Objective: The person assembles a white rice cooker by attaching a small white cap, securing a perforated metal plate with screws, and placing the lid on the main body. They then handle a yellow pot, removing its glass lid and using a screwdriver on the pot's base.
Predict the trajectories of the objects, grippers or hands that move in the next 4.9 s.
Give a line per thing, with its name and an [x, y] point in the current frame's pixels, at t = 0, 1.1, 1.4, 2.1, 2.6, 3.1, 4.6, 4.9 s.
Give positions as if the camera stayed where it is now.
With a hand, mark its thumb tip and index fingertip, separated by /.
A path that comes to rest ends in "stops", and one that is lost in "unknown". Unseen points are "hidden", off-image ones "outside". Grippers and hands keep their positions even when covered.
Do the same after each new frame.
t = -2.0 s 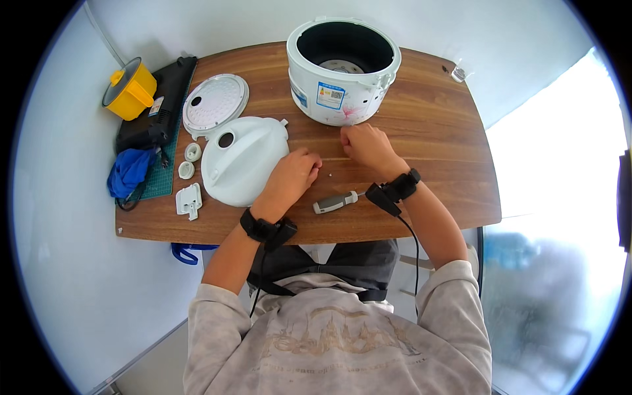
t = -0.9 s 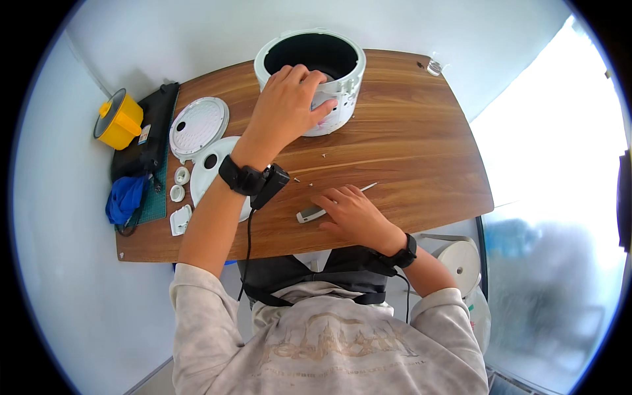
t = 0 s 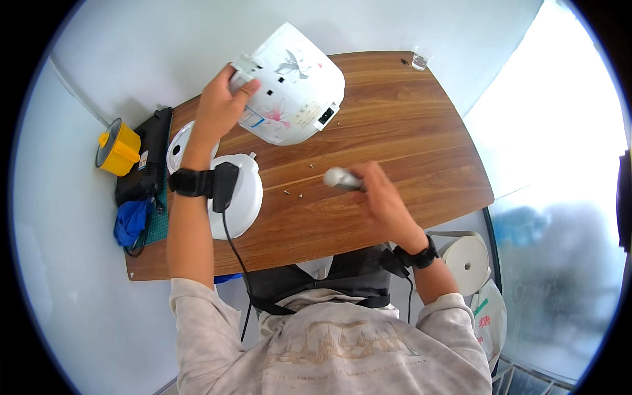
white rice cooker body: [289, 86] [276, 108] [285, 111] [305, 106] [298, 106] [301, 106] [306, 106] [309, 122]
gray-handled screwdriver: [346, 180] [366, 138] [374, 137] [388, 109] [361, 69] [363, 69] [390, 97] [408, 134]
left hand: [256, 80]/[247, 70] [205, 103]/[220, 94] [213, 108]/[233, 99] [246, 121]/[266, 116] [260, 126]/[276, 124] [262, 128]/[278, 124] [248, 121]/[271, 112] [248, 124]/[270, 111]
right hand: [352, 194]/[350, 172] [351, 139]/[345, 126] [358, 140]/[353, 119] [364, 95]/[364, 98] [336, 69]/[348, 81] [338, 70]/[351, 81] [358, 100]/[367, 92] [369, 139]/[381, 113]

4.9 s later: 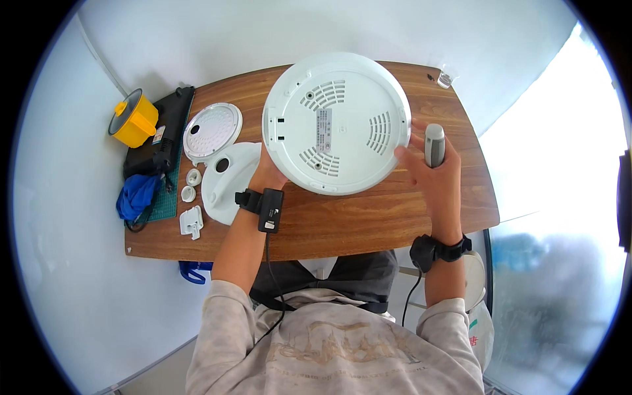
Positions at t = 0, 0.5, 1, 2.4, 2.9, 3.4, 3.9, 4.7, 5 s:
white rice cooker body: [336, 122] [344, 133] [339, 121] [324, 108] [326, 115] [316, 96] [313, 102] stops
gray-handled screwdriver: [434, 150] [438, 176] [428, 178] [393, 159] [388, 196] [376, 132] [370, 131] [385, 149] [380, 171]
left hand: [278, 115]/[300, 106] [264, 104]/[297, 102] [249, 85]/[271, 80] [346, 142]/[312, 120] [346, 190]/[318, 168] [337, 138]/[310, 112] [334, 137]/[309, 115] [255, 157]/[238, 132] [189, 207]/[184, 201]
right hand: [399, 149]/[412, 126] [403, 169]/[419, 146] [405, 172]/[408, 157] [366, 162]/[374, 130] [367, 161]/[368, 146] [356, 133]/[358, 127] [353, 130]/[353, 125] [382, 146]/[386, 144] [386, 175]/[389, 162]

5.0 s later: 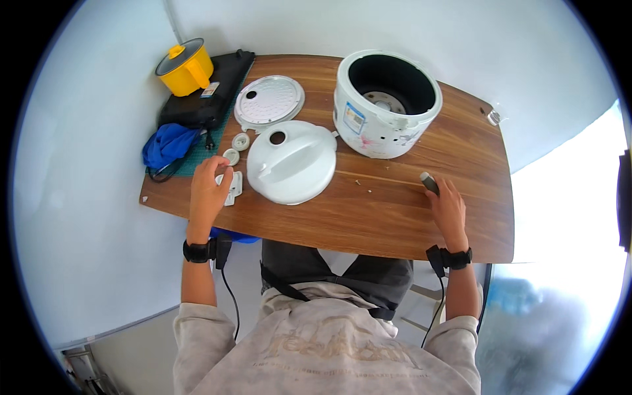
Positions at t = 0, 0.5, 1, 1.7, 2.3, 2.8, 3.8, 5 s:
small white valve cap: [231, 156] [231, 156] [231, 156] [231, 156] [231, 156] [230, 156] [327, 193] [360, 200]
round white steam valve cup: [241, 141] [241, 141] [241, 141] [241, 141] [242, 140] [243, 140] [243, 140] [265, 146]
left hand: [232, 169]/[228, 161] [240, 188]/[222, 171] [243, 190]/[224, 174] [239, 145]/[236, 135] [241, 149]/[234, 130] [236, 163]/[231, 147] [326, 205]/[323, 174] [260, 156]/[263, 138]
right hand: [431, 191]/[437, 180] [430, 195]/[435, 179] [430, 197]/[434, 178] [432, 199]/[440, 177] [432, 200]/[440, 178] [432, 200]/[444, 173] [337, 198]/[331, 182] [363, 204]/[360, 189]

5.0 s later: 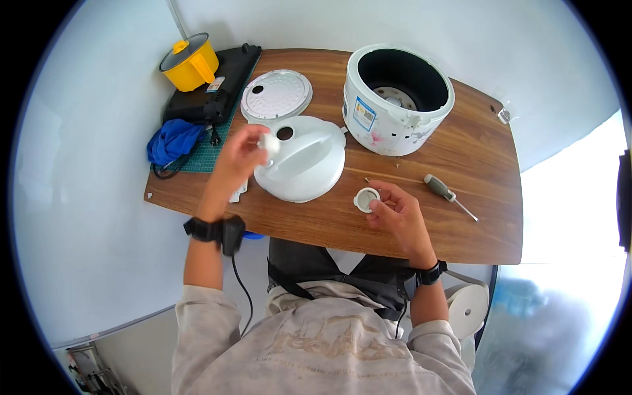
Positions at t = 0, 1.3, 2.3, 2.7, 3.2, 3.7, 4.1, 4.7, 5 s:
small white valve cap: [367, 199] [369, 209] [370, 216] [378, 214] [364, 222] [362, 227] [365, 223] stops
round white steam valve cup: [269, 144] [353, 213] [346, 214] [347, 215] [346, 218] [347, 225] [349, 221] [360, 215] [364, 213]
left hand: [264, 154]/[266, 135] [347, 222]/[351, 198] [346, 232]/[356, 195] [347, 237]/[351, 199] [352, 237]/[356, 203] [343, 221]/[355, 219] [352, 222]/[357, 211] [352, 241]/[360, 202] [363, 245]/[358, 205]
right hand: [370, 203]/[366, 187] [359, 226]/[370, 201] [360, 235]/[364, 203] [373, 233]/[372, 198] [361, 241]/[364, 210] [362, 244]/[358, 218] [372, 239]/[364, 214] [362, 237]/[367, 196] [357, 233]/[368, 198]

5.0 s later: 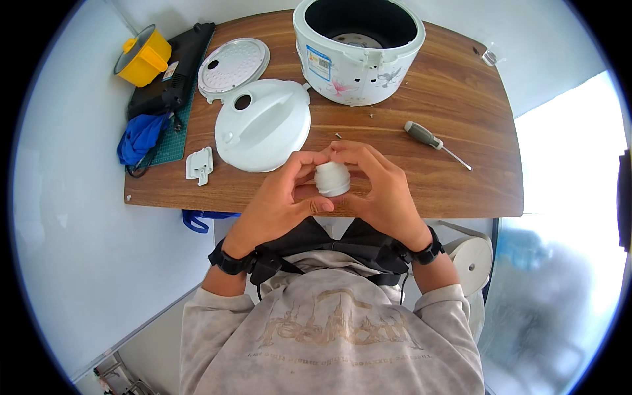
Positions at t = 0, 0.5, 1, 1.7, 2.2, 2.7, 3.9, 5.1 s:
small white valve cap: [335, 188] [337, 209] [333, 205] [343, 180] [341, 177] [337, 173] [340, 182] [328, 196]
round white steam valve cup: [332, 174] [335, 192] [332, 187] [331, 170] [327, 170] [321, 166] [332, 167] [336, 180]
left hand: [335, 211]/[328, 165] [325, 222]/[331, 172] [327, 219]/[326, 164] [322, 192]/[325, 147] [311, 180]/[322, 152] [307, 163]/[313, 151] [324, 170]/[319, 160] [316, 167]/[326, 161]
right hand: [329, 198]/[334, 156] [327, 222]/[337, 178] [325, 221]/[336, 170] [323, 198]/[339, 155] [324, 196]/[340, 152] [322, 193]/[343, 156] [330, 196]/[351, 165] [329, 213]/[341, 166]

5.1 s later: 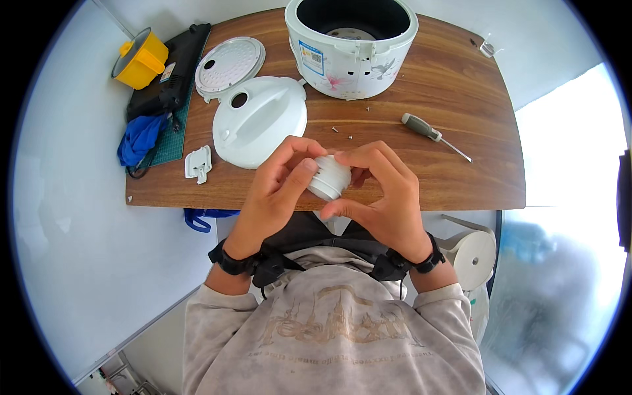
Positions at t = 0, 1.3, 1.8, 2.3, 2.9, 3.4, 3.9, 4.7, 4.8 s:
small white valve cap: [324, 188] [312, 180] [309, 174] [317, 178] [323, 179] [327, 167] [325, 168] stops
round white steam valve cup: [332, 172] [326, 171] [326, 173] [337, 178] [343, 177] [345, 168] [342, 170] [341, 180] [338, 180]
left hand: [311, 159]/[321, 153] [315, 198]/[316, 155] [304, 172]/[317, 151] [324, 191]/[324, 155] [331, 206]/[328, 163] [337, 192]/[329, 151] [332, 178]/[324, 161] [326, 167]/[323, 159] [329, 176]/[321, 162]
right hand: [325, 206]/[335, 158] [340, 178]/[341, 166] [337, 181]/[335, 163] [330, 200]/[329, 150] [334, 197]/[345, 159] [346, 185]/[348, 154] [338, 195]/[346, 152] [336, 198]/[347, 171] [335, 197]/[347, 176]

